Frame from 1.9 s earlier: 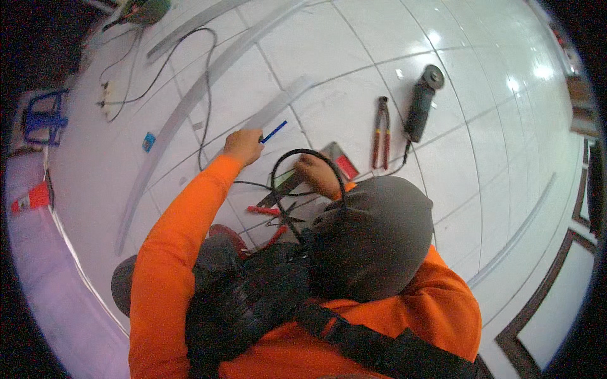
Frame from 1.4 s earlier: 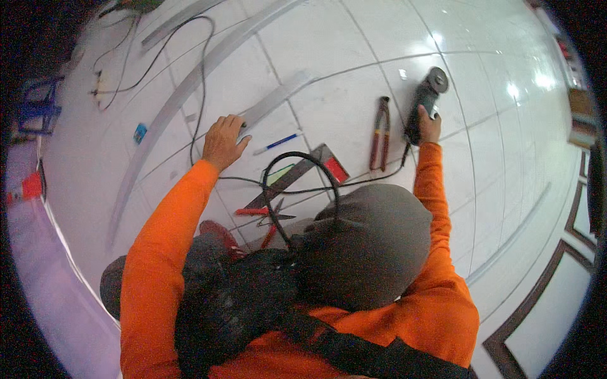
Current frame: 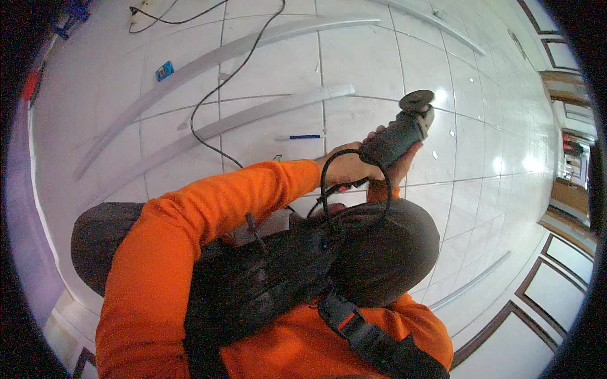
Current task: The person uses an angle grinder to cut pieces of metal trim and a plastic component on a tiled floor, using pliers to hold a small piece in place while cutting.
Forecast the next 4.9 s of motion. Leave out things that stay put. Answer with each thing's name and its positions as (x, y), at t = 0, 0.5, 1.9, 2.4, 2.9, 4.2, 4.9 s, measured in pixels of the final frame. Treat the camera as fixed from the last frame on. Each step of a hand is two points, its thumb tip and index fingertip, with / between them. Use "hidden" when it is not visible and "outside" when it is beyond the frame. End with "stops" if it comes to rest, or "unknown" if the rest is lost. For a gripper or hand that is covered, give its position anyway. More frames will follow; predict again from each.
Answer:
corded angle grinder: (398, 135) (388, 133) (405, 135) (421, 104) (423, 100) (355, 94) (309, 123)
grey metal trim channel: (209, 132) (209, 132) (209, 132) (191, 137) (153, 133) (158, 123) (152, 117)
left hand: (383, 182)/(371, 169) (376, 169)/(363, 162) (322, 159)/(321, 141) (189, 154)/(189, 136) (166, 128)/(171, 118) (161, 108)/(157, 106) (136, 104)/(141, 102)
right hand: (423, 149)/(392, 126) (405, 141)/(382, 123) (408, 134)/(396, 136) (422, 98)/(414, 109) (431, 100)/(419, 105) (358, 110)/(361, 99) (317, 147)/(318, 113)

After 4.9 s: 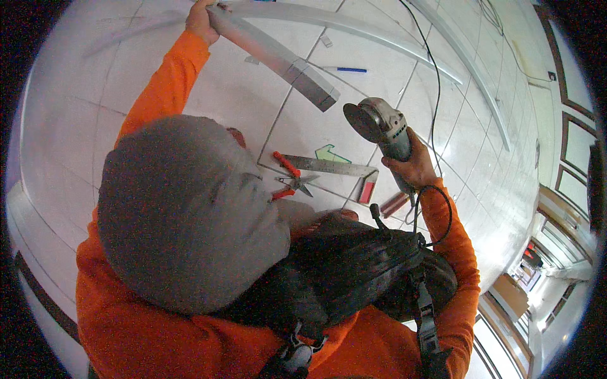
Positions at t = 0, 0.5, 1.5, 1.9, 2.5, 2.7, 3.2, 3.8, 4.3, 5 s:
left hand: (210, 2)/(216, 4) outside/(217, 4) (219, 1)/(222, 5) (218, 5)/(221, 7) (219, 5)/(223, 8) (220, 6)/(223, 8) (219, 6)/(224, 9) (218, 7)/(221, 8) (192, 8)/(209, 8) (183, 13)/(207, 10)

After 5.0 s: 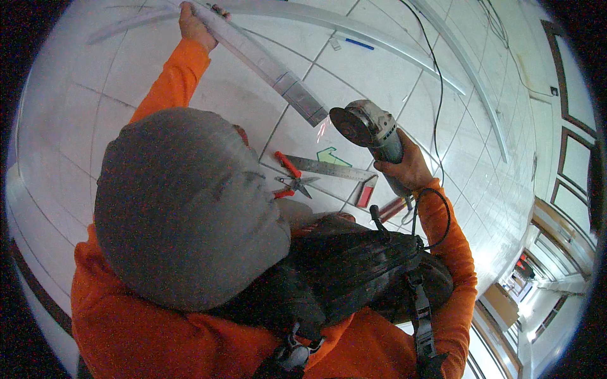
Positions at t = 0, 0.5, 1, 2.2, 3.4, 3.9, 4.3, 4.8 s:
left hand: (184, 8)/(208, 5) (182, 8)/(207, 6) (180, 10)/(206, 6) (181, 11)/(206, 3) (176, 13)/(201, 2) (177, 11)/(202, 4) (173, 13)/(201, 6) (174, 16)/(203, 6)

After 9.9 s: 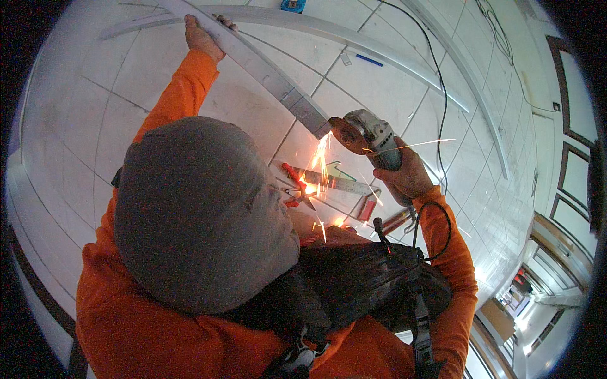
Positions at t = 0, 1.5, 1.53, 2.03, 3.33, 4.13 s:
corded angle grinder: (383, 152) (411, 168) (410, 168) (404, 163) (398, 156) (396, 159)
grey metal trim channel: (224, 38) (266, 39) (266, 39) (261, 43) (259, 43) (263, 38)
left hand: (185, 19)/(215, 15) (253, 27)/(258, 33) (254, 27)/(259, 33) (260, 40)/(264, 43) (258, 42)/(260, 47) (267, 31)/(265, 37)
right hand: (376, 174)/(383, 143) (401, 178)/(408, 167) (400, 178)/(407, 166) (393, 173)/(402, 165) (388, 164)/(396, 155) (388, 171)/(399, 162)

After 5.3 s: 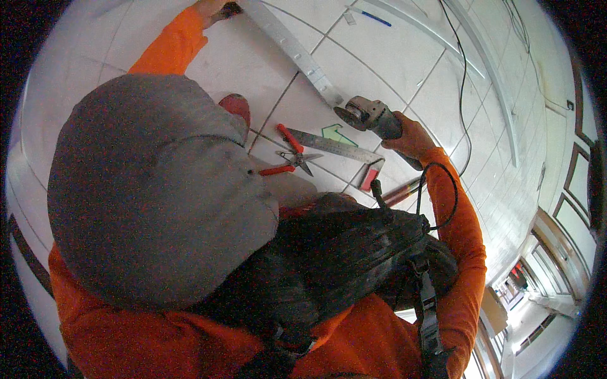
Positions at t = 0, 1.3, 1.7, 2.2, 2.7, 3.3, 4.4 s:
corded angle grinder: (385, 123) (415, 133) (409, 152) (401, 137) (399, 134) (399, 137) (404, 136)
grey metal trim channel: (251, 9) outside outside outside outside outside (278, 5)
left hand: outside outside outside outside outside outside (281, 6)/(278, 7)
right hand: (386, 146)/(388, 119) (405, 147)/(415, 127) (399, 159)/(409, 148) (389, 145)/(403, 138) (387, 142)/(401, 135) (388, 146)/(400, 139) (399, 137)/(395, 139)

